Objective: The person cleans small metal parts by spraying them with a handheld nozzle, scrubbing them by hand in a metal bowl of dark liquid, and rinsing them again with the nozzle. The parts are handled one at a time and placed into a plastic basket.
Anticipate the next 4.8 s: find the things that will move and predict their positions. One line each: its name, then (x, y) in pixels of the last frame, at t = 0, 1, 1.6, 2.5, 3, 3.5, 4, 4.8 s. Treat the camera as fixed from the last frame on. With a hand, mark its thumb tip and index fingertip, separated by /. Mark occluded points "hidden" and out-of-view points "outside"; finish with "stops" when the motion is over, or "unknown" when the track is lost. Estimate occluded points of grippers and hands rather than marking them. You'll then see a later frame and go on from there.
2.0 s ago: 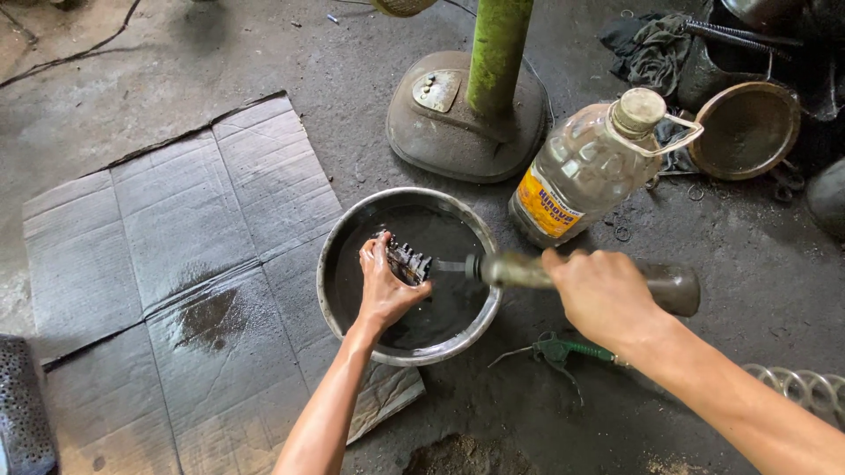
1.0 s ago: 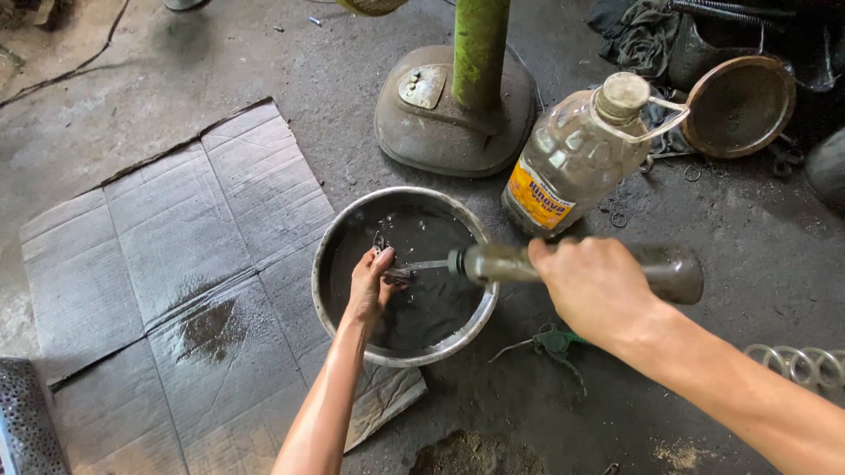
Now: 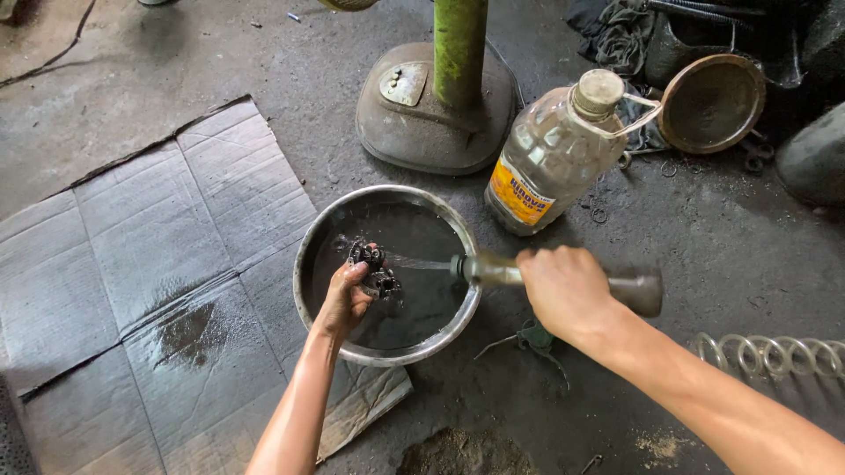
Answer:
small plastic squeeze bottle with green cap: (560, 280) (568, 303) (535, 258) (532, 240) stops
green air blow gun with coiled hose: (537, 338) (537, 338) (537, 338) (554, 336) (597, 395) (402, 413) (371, 403) (379, 391)
stack of small metal plates: (374, 270) (387, 260) (384, 227) (398, 236) (398, 231) (418, 222) (422, 226) (393, 205)
left hand: (364, 263)/(374, 249) (387, 232)/(377, 248) (413, 242)/(367, 200) (421, 268)/(378, 201) (424, 262)/(375, 193) (443, 254)/(399, 192) (441, 259)/(402, 191) (418, 220)/(375, 182)
right hand: (541, 275)/(539, 274) (555, 296)/(540, 283) (527, 292)/(540, 259) (591, 341)/(583, 321) (603, 410)/(604, 398) (427, 434)/(422, 423) (365, 422)/(360, 397) (364, 410)/(385, 399)

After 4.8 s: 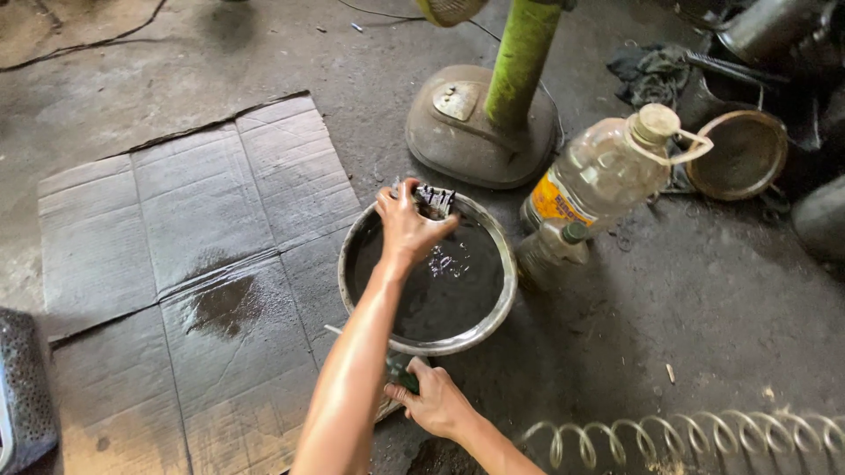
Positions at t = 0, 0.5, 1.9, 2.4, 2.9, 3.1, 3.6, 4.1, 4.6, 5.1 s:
green air blow gun with coiled hose: (403, 376) (393, 357) (309, 306) (300, 302) (321, 312) (335, 314) (345, 332) (330, 333) (308, 317) (312, 331)
stack of small metal plates: (432, 203) (262, 275) (276, 285) (275, 286) (273, 278) (268, 276) (250, 274) (264, 277) stops
left hand: (454, 219)/(417, 180) (289, 290)/(235, 249) (301, 307)/(252, 249) (309, 311)/(254, 249) (299, 299)/(247, 245) (296, 293)/(244, 244) (264, 271)/(234, 254) (265, 258)/(248, 266) (277, 253)/(270, 267) (275, 254)/(270, 272)
right hand: (386, 393)/(404, 387) (386, 380)/(378, 376) (290, 324)/(309, 341) (282, 317)/(297, 348) (303, 336)/(328, 338) (320, 337)/(337, 345) (342, 354)/(357, 345) (332, 353)/(342, 342) (309, 339)/(325, 320) (317, 351)/(327, 335)

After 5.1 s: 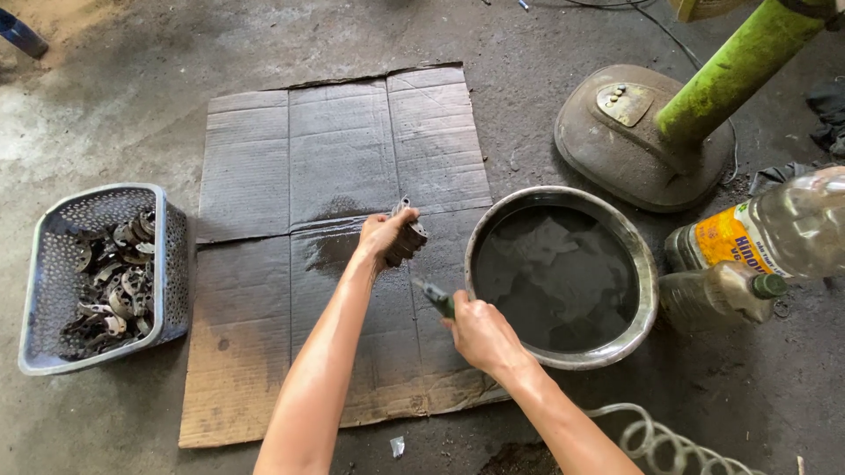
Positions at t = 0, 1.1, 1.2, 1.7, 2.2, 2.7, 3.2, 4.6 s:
green air blow gun with coiled hose: (441, 301) (463, 306) (470, 298) (475, 287) (456, 276) (463, 277) (459, 302) (449, 273)
stack of small metal plates: (407, 235) (387, 233) (387, 234) (385, 237) (383, 248) (383, 242) (377, 238) (378, 247)
left hand: (423, 216)/(408, 231) (387, 198)/(383, 218) (386, 199)/(380, 219) (408, 240)/(389, 220) (396, 242)/(396, 222) (383, 228)/(392, 217) (364, 225)/(382, 214) (373, 233)/(383, 223)
right hand: (448, 322)/(459, 309) (463, 328)/(474, 316) (468, 321)/(481, 310) (470, 309)/(489, 300) (450, 299)/(464, 287) (454, 304)/(473, 294) (457, 329)/(469, 321) (448, 298)/(462, 284)

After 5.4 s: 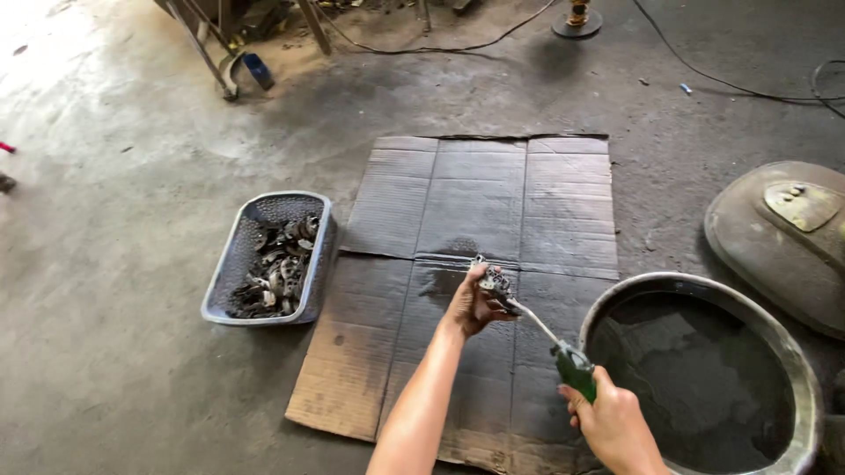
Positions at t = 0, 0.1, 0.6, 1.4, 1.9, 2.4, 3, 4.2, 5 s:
green air blow gun with coiled hose: (576, 371) (568, 379) (598, 409) outside outside stops
stack of small metal plates: (496, 288) (496, 289) (426, 298) hidden hidden hidden hidden hidden hidden
bunch of small dark metal parts: hidden hidden hidden hidden hidden hidden (736, 404) (708, 383) (701, 387)
left hand: (482, 267)/(498, 271) (481, 265)/(497, 269) (415, 278)/(428, 267) (369, 227)/(363, 228) (678, 379)/(682, 356) (661, 396)/(663, 371) (701, 401)/(703, 382) (704, 388)/(699, 371) (706, 380)/(703, 361)
right hand: (569, 398)/(576, 397) (565, 404)/(572, 401) (597, 438)/(591, 418) outside (720, 402)/(731, 375) (696, 392)/(692, 369) (723, 405)/(738, 395) (728, 386)/(729, 368) (710, 370)/(713, 358)

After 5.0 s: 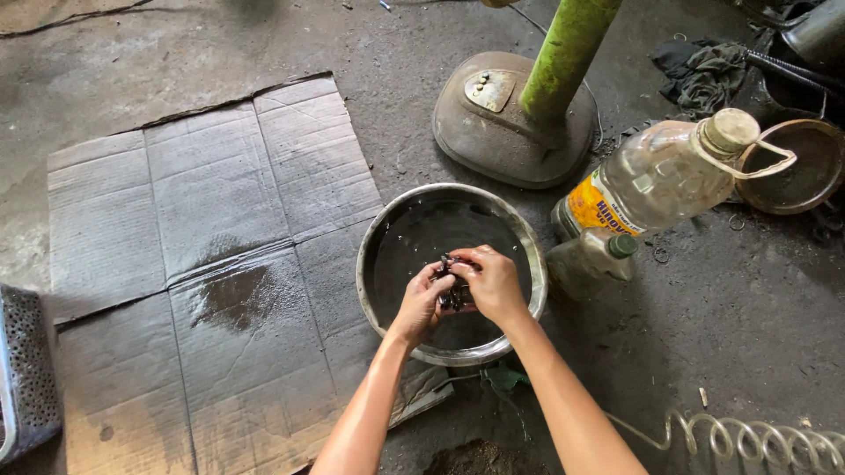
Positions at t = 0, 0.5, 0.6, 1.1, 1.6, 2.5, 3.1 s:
bunch of small dark metal parts: (453, 284) (420, 285) (417, 286) (423, 288) (440, 270) (419, 279) (419, 286)
left hand: (455, 276)/(453, 261) (429, 282)/(426, 274) (430, 283)/(425, 273) (436, 285)/(431, 275) (449, 270)/(445, 257) (434, 277)/(427, 270) (438, 291)/(426, 279)
right hand: (450, 268)/(450, 258) (479, 287)/(474, 275) (484, 275)/(481, 269) (491, 281)/(491, 263) (462, 260)/(458, 239) (486, 291)/(472, 278) (472, 292)/(475, 279)

